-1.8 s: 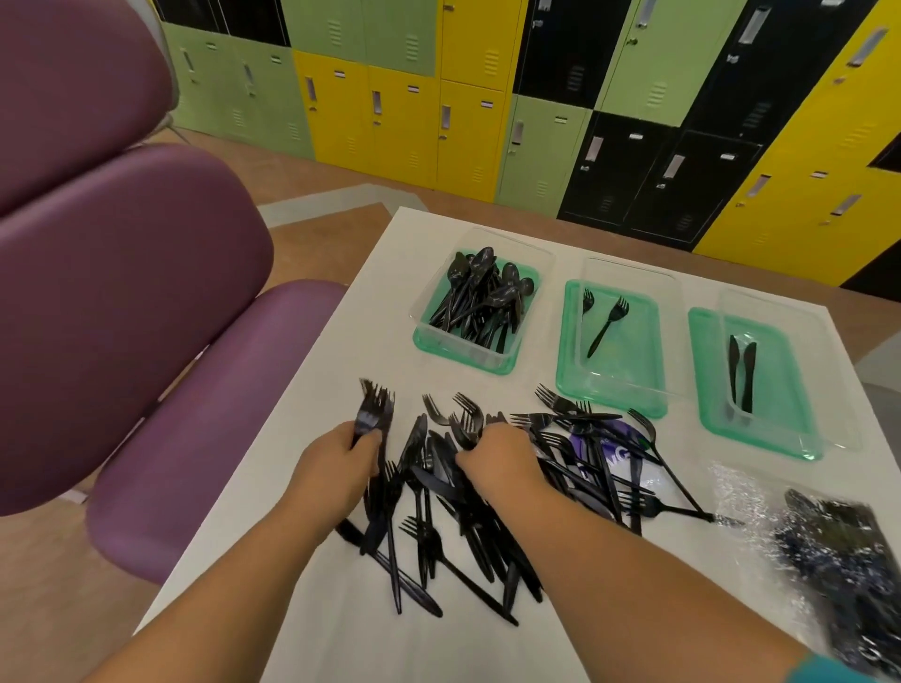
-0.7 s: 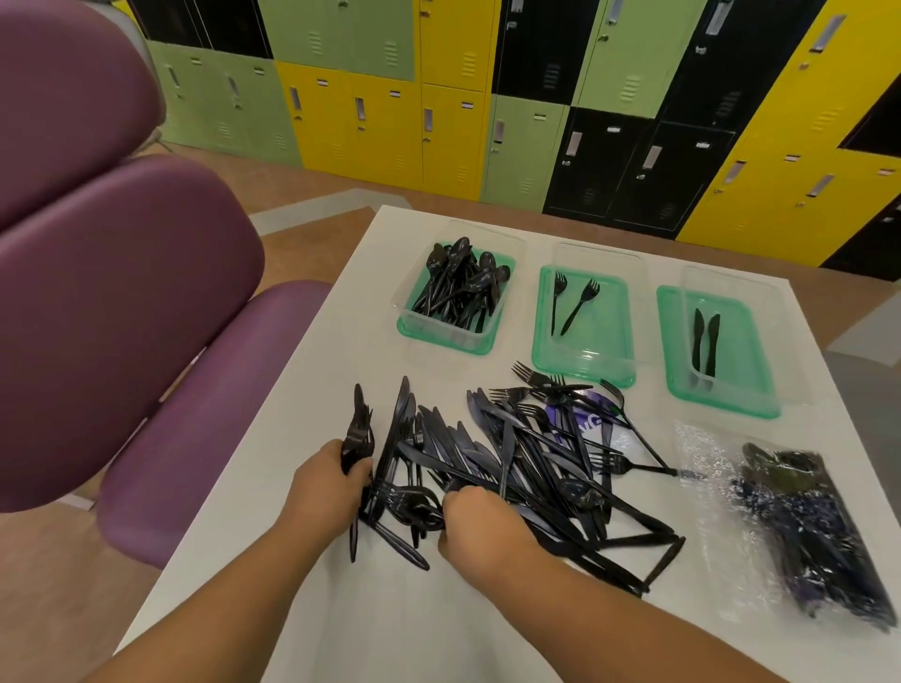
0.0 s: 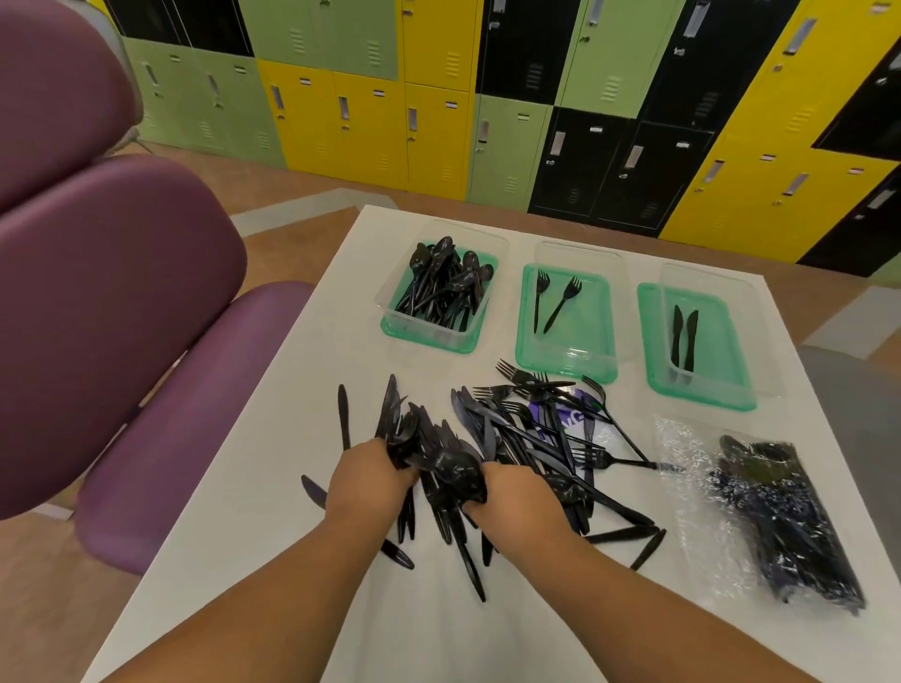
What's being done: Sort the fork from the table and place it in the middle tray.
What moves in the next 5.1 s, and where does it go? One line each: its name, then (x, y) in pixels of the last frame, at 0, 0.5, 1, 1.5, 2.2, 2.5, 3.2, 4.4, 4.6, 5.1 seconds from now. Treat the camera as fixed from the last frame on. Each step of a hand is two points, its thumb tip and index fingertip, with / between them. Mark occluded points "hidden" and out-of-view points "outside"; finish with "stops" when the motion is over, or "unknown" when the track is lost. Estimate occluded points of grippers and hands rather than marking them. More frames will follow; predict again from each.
bunch of black plastic forks: (401, 439) (401, 443) (398, 438) (420, 432) (438, 429) (481, 373) (558, 279) (562, 308) stops
bunch of black plastic forks: (459, 475) (450, 494) (537, 476) (578, 435) (535, 428) (576, 388) (594, 288) (582, 305) stops
black plastic spoon: hidden hidden hidden hidden hidden hidden hidden (564, 487) (569, 490) (553, 406)
left hand: (415, 458)/(400, 470) (400, 463)/(393, 477) (393, 460)/(388, 456) (442, 444)/(428, 450) (458, 455)/(459, 447) (500, 386)/(496, 409) (574, 301)/(555, 286) (499, 395)/(520, 391) (496, 425)/(515, 421) (523, 446)/(545, 447)
right hand: (463, 490)/(471, 479) (460, 516)/(465, 520) (521, 490)/(515, 499) (561, 451)/(564, 456) (522, 464)/(530, 471) (555, 397)/(554, 409) (584, 307)/(576, 301) (547, 490)/(549, 462) (553, 483)/(552, 476) (544, 373)/(550, 362)

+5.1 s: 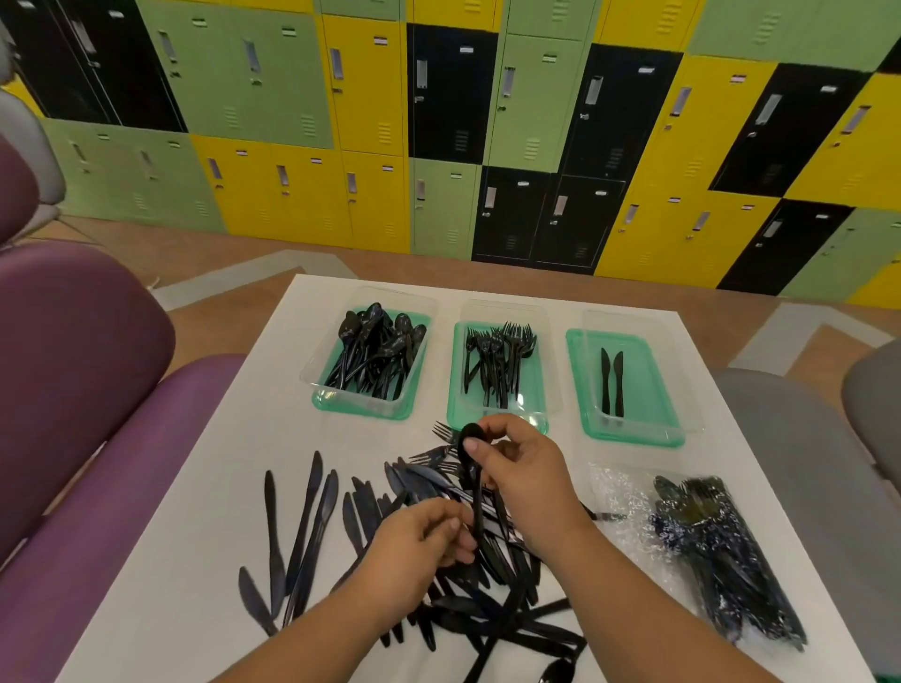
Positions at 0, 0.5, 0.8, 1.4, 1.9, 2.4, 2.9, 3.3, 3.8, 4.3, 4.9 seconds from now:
black plastic spoon: (476, 479) (411, 392) (373, 347) hidden hidden hidden hidden hidden hidden hidden hidden
small bunch of black plastic forks: hidden hidden hidden hidden (559, 525) (514, 544) (432, 610) (463, 578) (404, 501) (403, 462) (448, 453)
handful of black plastic forks: hidden hidden hidden hidden hidden hidden hidden hidden (537, 469) (477, 438) (480, 454)
left hand: (454, 522)/(476, 521) (408, 435)/(419, 427) (366, 358)/(365, 353) (423, 409)/(433, 406) (406, 528)/(422, 525) (511, 542)/(521, 554) (465, 550)/(473, 568) (484, 555)/(489, 554) (408, 479)/(426, 504) (432, 476)/(429, 484) (465, 461)/(445, 473)
right hand: (465, 444)/(469, 433) (472, 426)/(471, 407) (517, 482)/(506, 477) (497, 500)/(473, 486) (572, 527)/(551, 512) (523, 549)/(520, 547) (578, 639)/(564, 630) (488, 577)/(502, 593) (565, 481)/(553, 467) (503, 440)/(492, 435) (496, 460)/(493, 449)

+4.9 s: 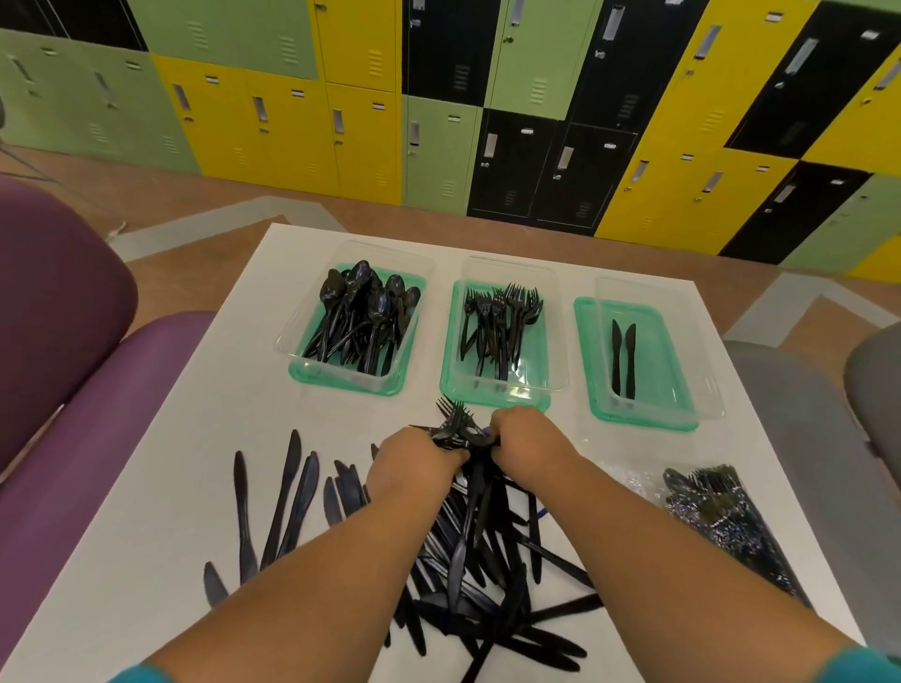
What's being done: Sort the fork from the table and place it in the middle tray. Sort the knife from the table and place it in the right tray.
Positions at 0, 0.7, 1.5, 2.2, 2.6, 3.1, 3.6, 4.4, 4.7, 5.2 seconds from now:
small bunch of black plastic forks: (445, 437) (410, 425) (338, 398) (403, 443) (417, 421) hidden hidden hidden hidden hidden
handful of black plastic forks: (479, 437) (525, 425) (510, 473) (487, 451) (464, 426) (508, 297) (502, 320) (504, 333) stops
bunch of black plastic knives: hidden hidden hidden hidden hidden hidden hidden (340, 556) (346, 543) (351, 583)
bunch of black plastic knives: hidden hidden hidden hidden hidden hidden hidden hidden (459, 595) (480, 594)
left hand: (463, 446)/(441, 459) (434, 422)/(436, 434) (352, 384)/(373, 390) (429, 446)/(443, 458) (439, 417)/(475, 433) (382, 390)/(402, 388) (323, 422)/(343, 419) (339, 471)/(349, 465) (359, 543)/(357, 530) (341, 589)/(348, 584)
right hand: (497, 444)/(493, 431) (528, 443)/(522, 440) (516, 489)/(520, 481) (439, 474)/(447, 474) (424, 457)/(421, 450) (496, 306)/(499, 310) (500, 315)/(503, 337) (506, 424)/(495, 416) (482, 582)/(445, 570) (490, 600)/(466, 587)

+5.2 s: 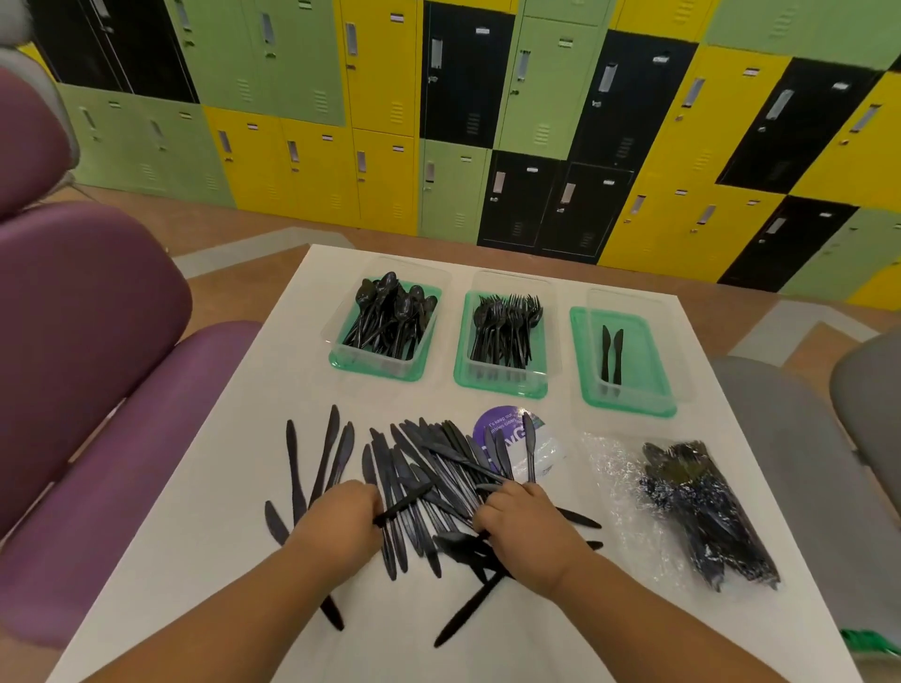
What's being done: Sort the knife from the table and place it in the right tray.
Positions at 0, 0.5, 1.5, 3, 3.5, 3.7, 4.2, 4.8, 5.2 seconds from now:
bunch of black plastic knives: (383, 514) (339, 511) (289, 511) (284, 524) (320, 433) (331, 440) (339, 467) (344, 454) (354, 467)
bunch of black plastic knives: (486, 532) (510, 565) (531, 504) (508, 515) (477, 437) (469, 455) (534, 434) (534, 461) (521, 441)
left hand: (374, 522)/(379, 520) (338, 502)/(358, 502) (309, 521)/(286, 511) (280, 513)/(281, 537) (350, 418)/(320, 446) (363, 452)/(323, 448) (355, 467)/(325, 458) (342, 471)/(336, 478) (389, 495)/(354, 484)
right hand: (494, 537)/(474, 528) (509, 583)/(509, 578) (529, 513)/(530, 523) (504, 516)/(503, 513) (474, 454)/(476, 443) (477, 476)/(472, 447) (527, 438)/(528, 441) (532, 470)/(537, 482) (519, 455)/(531, 451)

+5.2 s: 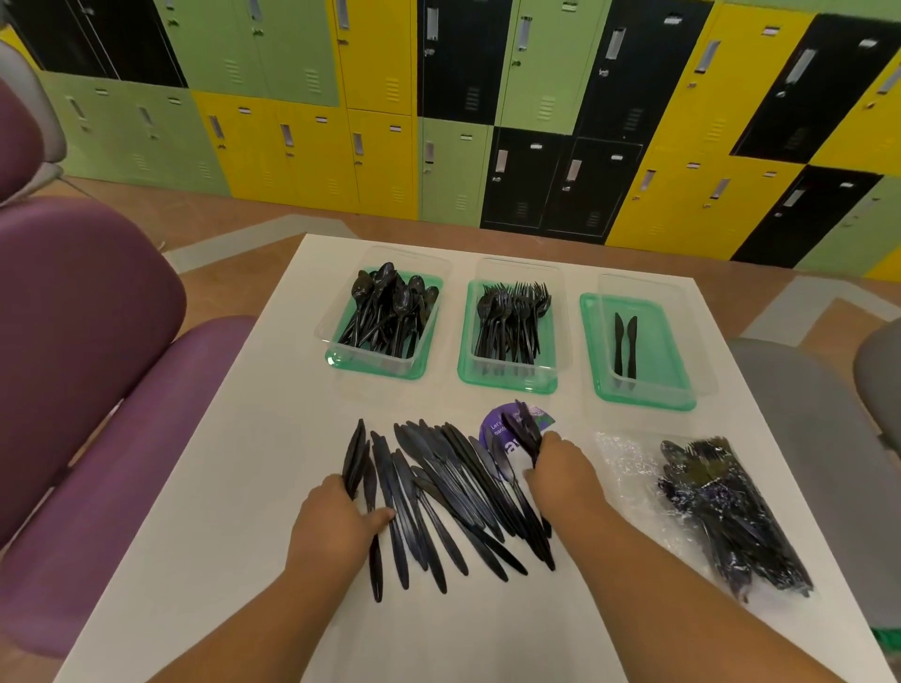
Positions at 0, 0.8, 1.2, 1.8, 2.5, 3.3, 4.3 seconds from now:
bunch of black plastic knives: (353, 476) (399, 488) (411, 480) (409, 473) (390, 507) (396, 493) (452, 458)
bunch of black plastic knives: (531, 441) (480, 473) (466, 473) (464, 476) (496, 458) (521, 407) (479, 444)
left hand: (391, 503)/(355, 491) (434, 494)/(390, 485) (426, 495)/(402, 491) (399, 499)/(394, 490) (374, 550)/(390, 526) (391, 502)/(402, 493) (511, 416)/(498, 432)
right hand: (528, 457)/(541, 451) (467, 471)/(506, 456) (450, 488)/(486, 456) (477, 498)/(484, 476) (495, 483)/(511, 468) (509, 431)/(512, 414) (458, 448)/(457, 441)

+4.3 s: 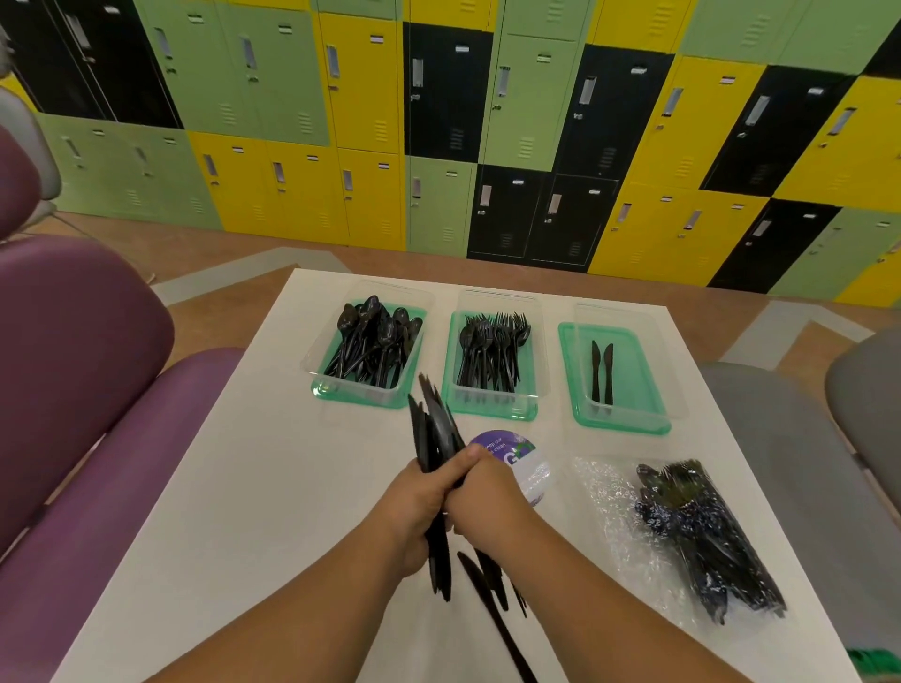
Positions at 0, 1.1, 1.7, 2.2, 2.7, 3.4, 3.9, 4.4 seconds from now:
bunch of black plastic knives: (431, 486) (438, 428) (382, 503) (388, 525) (384, 530) (362, 556) (374, 556) (386, 549)
black plastic knife: (497, 617) (497, 617) (497, 617) (497, 617) (502, 612) (502, 607) (435, 576) (413, 592)
black plastic knife: hidden hidden (493, 556) (513, 566) (487, 579) (491, 583) (438, 535) (412, 556)
left hand: (486, 443)/(477, 460) (479, 413)/(472, 392) (409, 467)/(402, 464) (417, 491)/(405, 483) (415, 494)/(402, 484) (392, 517)/(383, 513) (418, 532)/(418, 533) (422, 520)/(431, 520)
right hand: (439, 476)/(438, 469) (455, 445)/(430, 446) (510, 559)/(514, 563) (518, 568)/(529, 573) (504, 600)/(512, 609) (485, 630)/(502, 594) (434, 520)/(422, 548) (410, 519)/(411, 523)

